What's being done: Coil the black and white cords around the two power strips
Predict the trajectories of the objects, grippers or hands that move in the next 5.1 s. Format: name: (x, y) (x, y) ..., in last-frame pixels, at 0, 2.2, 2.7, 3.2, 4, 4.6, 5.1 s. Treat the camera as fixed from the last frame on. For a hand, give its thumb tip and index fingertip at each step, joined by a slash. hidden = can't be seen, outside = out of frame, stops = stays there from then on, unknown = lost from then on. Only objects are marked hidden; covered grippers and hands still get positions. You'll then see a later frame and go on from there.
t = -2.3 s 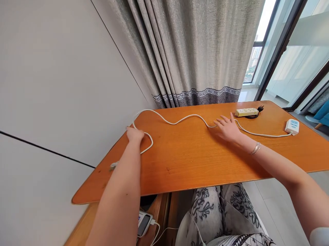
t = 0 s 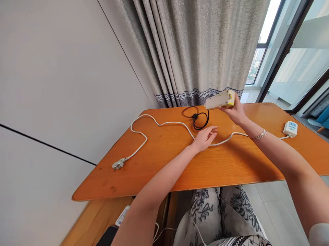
yellowish power strip with black cord: (220, 100) hidden (304, 140) (305, 142) (250, 165) (201, 157) (197, 137)
white power strip with white cord: (290, 128) (290, 128) (290, 128) (291, 129) (238, 135) (204, 135) (198, 129)
left hand: (215, 133)/(217, 127) (159, 121)/(163, 140) (196, 135)/(192, 137) (212, 156)/(214, 149) (231, 138)/(236, 126) (200, 127)/(196, 132) (184, 111)/(183, 116)

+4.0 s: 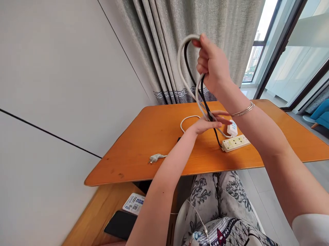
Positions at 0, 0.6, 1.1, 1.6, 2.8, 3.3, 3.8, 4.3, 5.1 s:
yellowish power strip with black cord: (235, 143) (198, 143) (195, 129) (199, 125) (214, 138) (213, 137) (215, 137) stops
white power strip with white cord: (232, 128) (202, 129) (196, 123) hidden (209, 126) hidden hidden hidden hidden
left hand: (223, 126)/(229, 118) (198, 119)/(194, 124) (183, 106)/(182, 110) (188, 105)/(188, 110) (205, 120)/(204, 122) (208, 120)/(204, 119) (211, 119)/(212, 113) (214, 121)/(212, 120) (216, 120)/(210, 123)
right hand: (204, 20)/(194, 46) (268, 39)/(260, 53) (236, 126)/(236, 125) (236, 121)/(232, 119) (204, 114)/(201, 109) (209, 114)/(207, 103) (213, 112)/(214, 101) (212, 112)/(214, 99) (209, 110)/(208, 110)

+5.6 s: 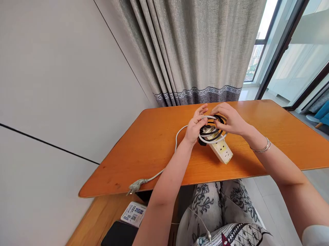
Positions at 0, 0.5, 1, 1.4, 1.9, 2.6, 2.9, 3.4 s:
yellowish power strip with black cord: (221, 148) (220, 141) (210, 149) (219, 142) (210, 147) (242, 126) (223, 149) (215, 126)
left hand: (207, 117)/(207, 125) (221, 141)/(209, 108) (210, 130)/(217, 120) (205, 119)/(218, 106) (197, 109)/(216, 115) (184, 134)/(183, 133) (202, 102)/(198, 102) (204, 130)/(201, 105)
right hand: (213, 120)/(207, 118) (216, 111)/(217, 111) (214, 114)/(212, 115) (221, 101)/(219, 102) (211, 114)/(208, 115) (254, 77)/(256, 75) (216, 94)/(213, 94) (224, 83)/(221, 87)

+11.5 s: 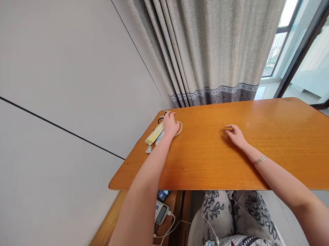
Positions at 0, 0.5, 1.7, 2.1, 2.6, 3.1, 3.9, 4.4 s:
yellowish power strip with black cord: (155, 134) (149, 136) (194, 137) (193, 139) (204, 137) (203, 137) (203, 135) (197, 139)
white power strip with white cord: (159, 138) (166, 133) (208, 143) (208, 144) (205, 145) (204, 149) (203, 147) (208, 152)
left hand: (176, 121)/(176, 114) (168, 120)/(168, 110) (218, 128)/(224, 118) (219, 128)/(223, 121) (219, 127)/(220, 125) (220, 129)/(217, 129) (210, 123)/(212, 122) (227, 149)/(224, 136)
right hand: (226, 131)/(225, 127) (224, 133)/(221, 130) (225, 133)/(223, 120) (225, 133)/(221, 123) (225, 130)/(222, 123) (224, 131)/(225, 127) (238, 122)/(238, 124) (265, 114)/(264, 112)

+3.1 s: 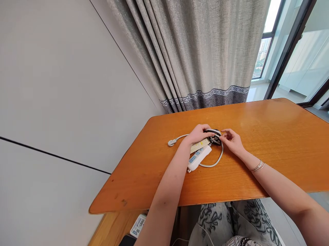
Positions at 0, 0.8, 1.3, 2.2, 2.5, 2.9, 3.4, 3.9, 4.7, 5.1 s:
yellowish power strip with black cord: (198, 146) (197, 143) (191, 148) (170, 139) (170, 141) (171, 140) (174, 138) (173, 138) (174, 138) (171, 139)
white power strip with white cord: (199, 158) (198, 156) (203, 161) (185, 146) (185, 146) (185, 148) (182, 147) (183, 147) (182, 145) (179, 146)
left hand: (215, 135)/(212, 135) (204, 130)/(207, 128) (224, 156)/(220, 142) (187, 130)/(188, 127) (186, 132)/(187, 128) (197, 129)/(196, 126) (228, 150)/(231, 142) (235, 150)/(231, 138) (204, 129)/(205, 124) (199, 130)/(196, 129)
right hand: (219, 137)/(220, 132) (233, 127)/(233, 128) (259, 117)/(257, 115) (254, 118)/(256, 119) (246, 120)/(249, 120) (250, 122)/(248, 118) (242, 123)/(246, 122) (240, 126)/(245, 120) (231, 131)/(228, 131) (228, 138)/(225, 135)

